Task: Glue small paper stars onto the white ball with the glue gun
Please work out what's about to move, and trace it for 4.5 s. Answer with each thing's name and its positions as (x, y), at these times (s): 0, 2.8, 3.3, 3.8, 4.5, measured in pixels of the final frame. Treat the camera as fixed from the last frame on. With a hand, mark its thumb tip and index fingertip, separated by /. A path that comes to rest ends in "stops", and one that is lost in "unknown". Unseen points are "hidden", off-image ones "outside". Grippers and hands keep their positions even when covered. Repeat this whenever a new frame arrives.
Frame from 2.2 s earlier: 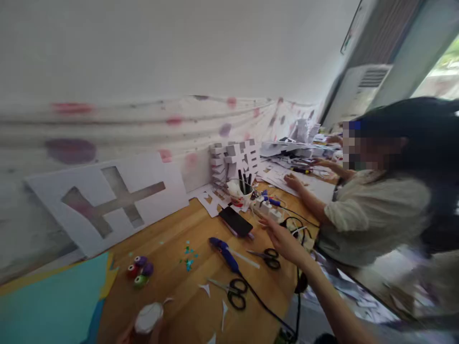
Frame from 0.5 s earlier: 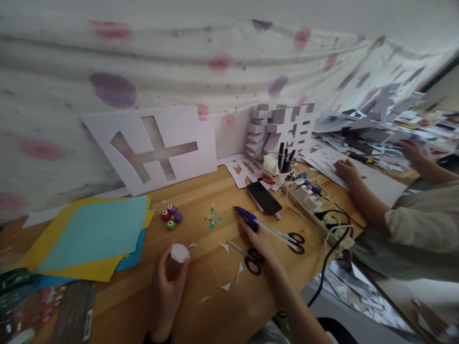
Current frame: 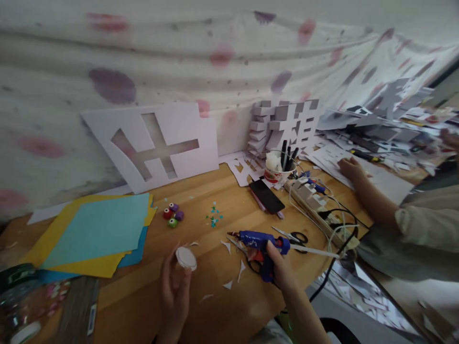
white paper ball: (186, 258) hidden hidden (188, 265) (170, 289)
blue hot glue gun: (261, 244) (358, 220) (398, 200) (407, 205) (221, 258)
blue tweezers: hidden hidden hidden (348, 212) (200, 266)
right hand: (266, 241)/(251, 259) (350, 218)/(335, 209) (377, 192)/(356, 200) (383, 202)/(350, 204) (209, 264)/(208, 266)

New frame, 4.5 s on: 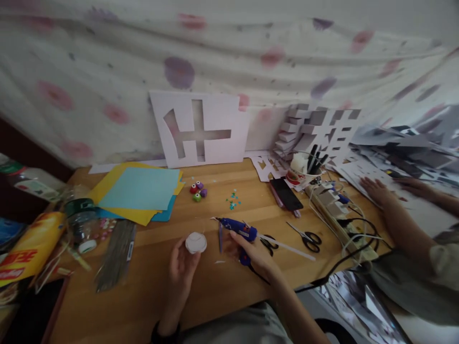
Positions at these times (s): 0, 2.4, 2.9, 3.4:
white paper ball: (196, 243) (208, 245) (207, 245) (202, 243)
blue hot glue gun: (240, 231) hidden (274, 258) hidden
left hand: (197, 250)/(187, 237) (211, 259)/(199, 241) (212, 258)/(199, 240) (206, 256)/(193, 238)

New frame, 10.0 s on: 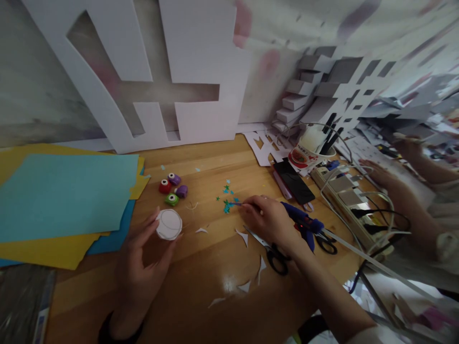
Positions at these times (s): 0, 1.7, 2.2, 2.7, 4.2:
blue tweezers: (242, 204) (244, 200) (249, 200) (240, 194) (239, 195)
right hand: (246, 205)/(243, 208) (245, 202)/(245, 204) (251, 199)/(252, 201) (245, 194)/(245, 197) (243, 195)/(242, 199)

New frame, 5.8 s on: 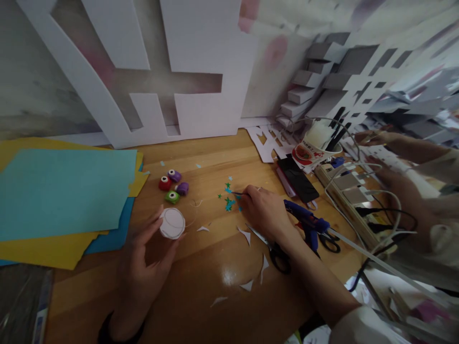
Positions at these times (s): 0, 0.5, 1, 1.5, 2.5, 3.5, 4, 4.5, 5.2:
white paper ball: hidden hidden hidden (187, 229) (189, 229) (189, 229) (189, 229) (186, 225) (212, 300)
blue tweezers: (241, 194) (241, 194) (241, 182) (234, 183) (262, 215) (266, 232) (266, 237) (258, 237) outside
small blue paper star: hidden hidden hidden hidden (242, 221) (253, 225) (254, 231) (244, 233) (298, 341)
right hand: (245, 197)/(245, 198) (244, 196)/(245, 198) (236, 194)/(237, 190) (232, 194)/(231, 195) (245, 228)/(246, 227) (273, 235)/(268, 242) (273, 240)/(269, 250) (265, 241)/(262, 251) outside

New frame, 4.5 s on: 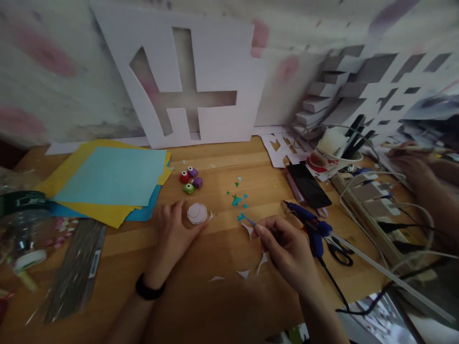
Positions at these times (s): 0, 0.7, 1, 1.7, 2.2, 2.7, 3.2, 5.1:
white paper ball: (197, 213) (205, 252) (214, 300) outside outside outside outside (199, 269)
blue tweezers: (252, 223) (261, 274) outside outside outside outside outside outside
small blue paper star: (240, 218) (250, 244) (268, 268) (289, 287) (287, 284) (279, 288) (268, 292) (222, 246)
left hand: (202, 220)/(187, 203) (210, 262)/(205, 230) (216, 309)/(215, 279) outside outside outside outside/(203, 342) (213, 282)/(182, 250)
right hand: (256, 225)/(255, 236) (267, 288)/(262, 301) outside unknown

